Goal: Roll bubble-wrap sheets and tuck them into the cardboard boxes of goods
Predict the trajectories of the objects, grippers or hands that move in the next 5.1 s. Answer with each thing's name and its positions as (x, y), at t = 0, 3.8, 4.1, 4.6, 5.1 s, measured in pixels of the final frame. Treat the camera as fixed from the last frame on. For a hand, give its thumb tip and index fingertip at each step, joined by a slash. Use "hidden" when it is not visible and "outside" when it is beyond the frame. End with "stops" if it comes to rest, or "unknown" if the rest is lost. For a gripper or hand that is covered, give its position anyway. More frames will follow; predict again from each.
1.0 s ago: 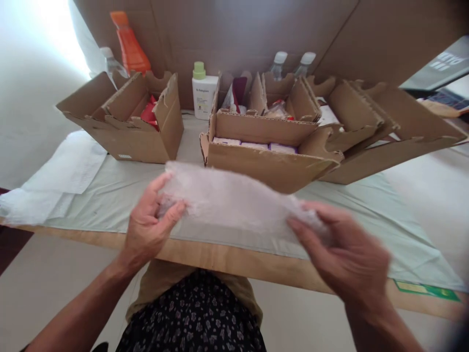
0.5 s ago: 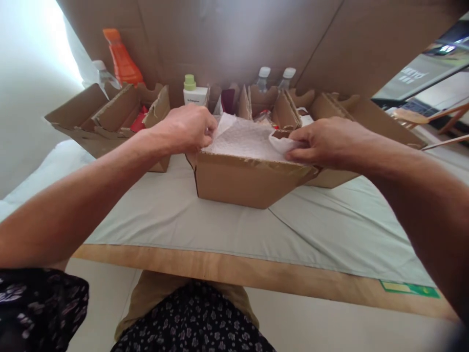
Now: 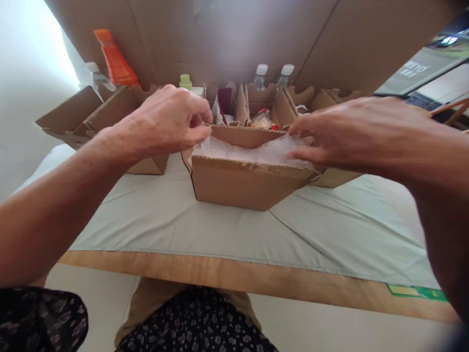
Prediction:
black smartphone: hidden (119, 219) (169, 217) (172, 222) (168, 227)
left hand: (204, 133)/(206, 135) (116, 221)/(117, 197) (169, 218)/(162, 203) (152, 210)/(163, 207) (150, 213)/(161, 214)

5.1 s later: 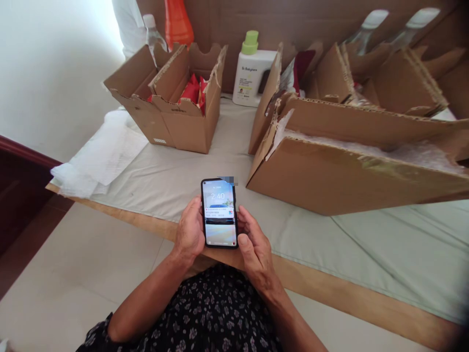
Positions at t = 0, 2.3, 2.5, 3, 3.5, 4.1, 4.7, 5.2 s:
cardboard box of white and purple packs: (350, 164) (350, 164) (350, 164) (311, 198) (223, 159) (241, 127) (248, 84) (248, 84)
left hand: (202, 195)/(210, 197) (183, 188)/(178, 174) (262, 188)/(246, 152) (250, 249)/(225, 205) (227, 257)/(200, 223) (241, 213)/(236, 177) (207, 190)/(205, 170) (170, 204)/(168, 190)
right hand: (238, 235)/(236, 208) (281, 245)/(278, 230) (413, 234)/(458, 214) (349, 219)/(344, 192) (261, 139)/(260, 114) (263, 152)/(253, 150) (252, 157)/(243, 158) (189, 114)/(185, 115)

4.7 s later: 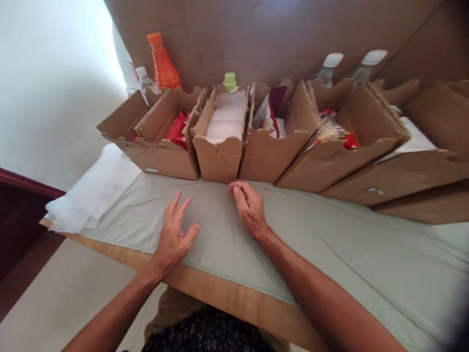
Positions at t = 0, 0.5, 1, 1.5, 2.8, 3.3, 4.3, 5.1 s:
cardboard box with a red snack bag: (174, 135) (164, 130) (215, 225) (258, 215) (267, 186) stops
bubble-wrap sheet: (104, 183) (104, 183) (104, 183) (104, 183) (107, 177) (148, 234) outside (239, 275)
left hand: (193, 220)/(191, 199) (155, 237)/(152, 222) (161, 241)/(145, 219) (202, 239)/(198, 218) (114, 191)/(118, 192) (120, 276)/(123, 268) outside (191, 316)/(216, 300)
right hand: (234, 185)/(227, 186) (171, 149)/(168, 150) (306, 231)/(296, 215) (291, 254)/(296, 249) (294, 245)/(296, 234) (291, 260)/(288, 246) outside (307, 350)/(291, 308)

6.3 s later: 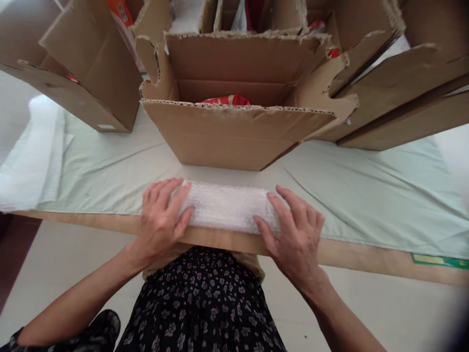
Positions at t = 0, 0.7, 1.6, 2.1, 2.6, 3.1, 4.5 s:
bubble-wrap sheet: (226, 207) (220, 206) hidden (238, 208) (215, 226) (241, 228) (204, 210)
left hand: (191, 205)/(195, 187) (186, 198)/(185, 191) unknown
right hand: (255, 213)/(259, 193) (252, 201)/(253, 194) unknown

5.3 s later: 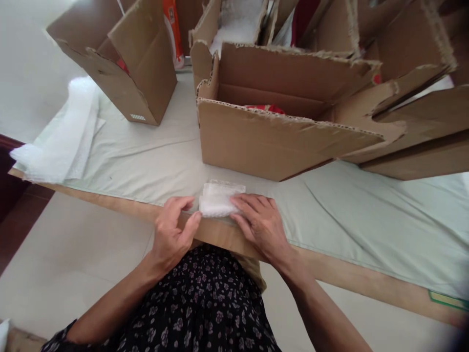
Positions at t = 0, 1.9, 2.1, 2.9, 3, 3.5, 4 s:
cardboard box with a red snack bag: (282, 115) (282, 115) (282, 115) (189, 155) (162, 151) (131, 140) (153, 95)
bubble-wrap sheet: (220, 199) (170, 19) stops
left hand: (198, 211)/(198, 203) (230, 157)/(235, 84) (223, 155)/(194, 102) (170, 221)/(135, 191) (165, 228)/(122, 201) (167, 215)/(126, 195) (184, 179)/(165, 143)

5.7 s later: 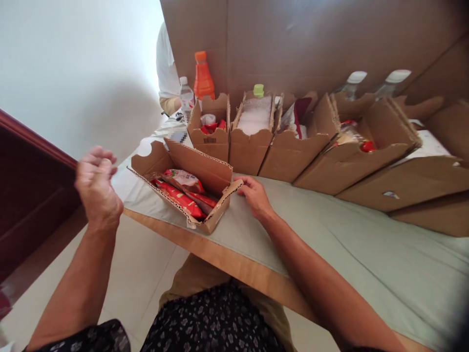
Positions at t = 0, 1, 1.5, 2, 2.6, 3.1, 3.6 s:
cardboard box of red and white packets: (187, 186) (258, 184) (259, 177) (275, 170) (270, 173) stops
bubble-wrap sheet: hidden (131, 172) (131, 172) (131, 172) (134, 170) (145, 220) (201, 258)
left hand: (111, 160)/(103, 150) (211, 150)/(207, 141) (200, 172)/(207, 169) (167, 179)/(165, 171) (132, 177)/(131, 178) (137, 223)/(144, 224) unknown

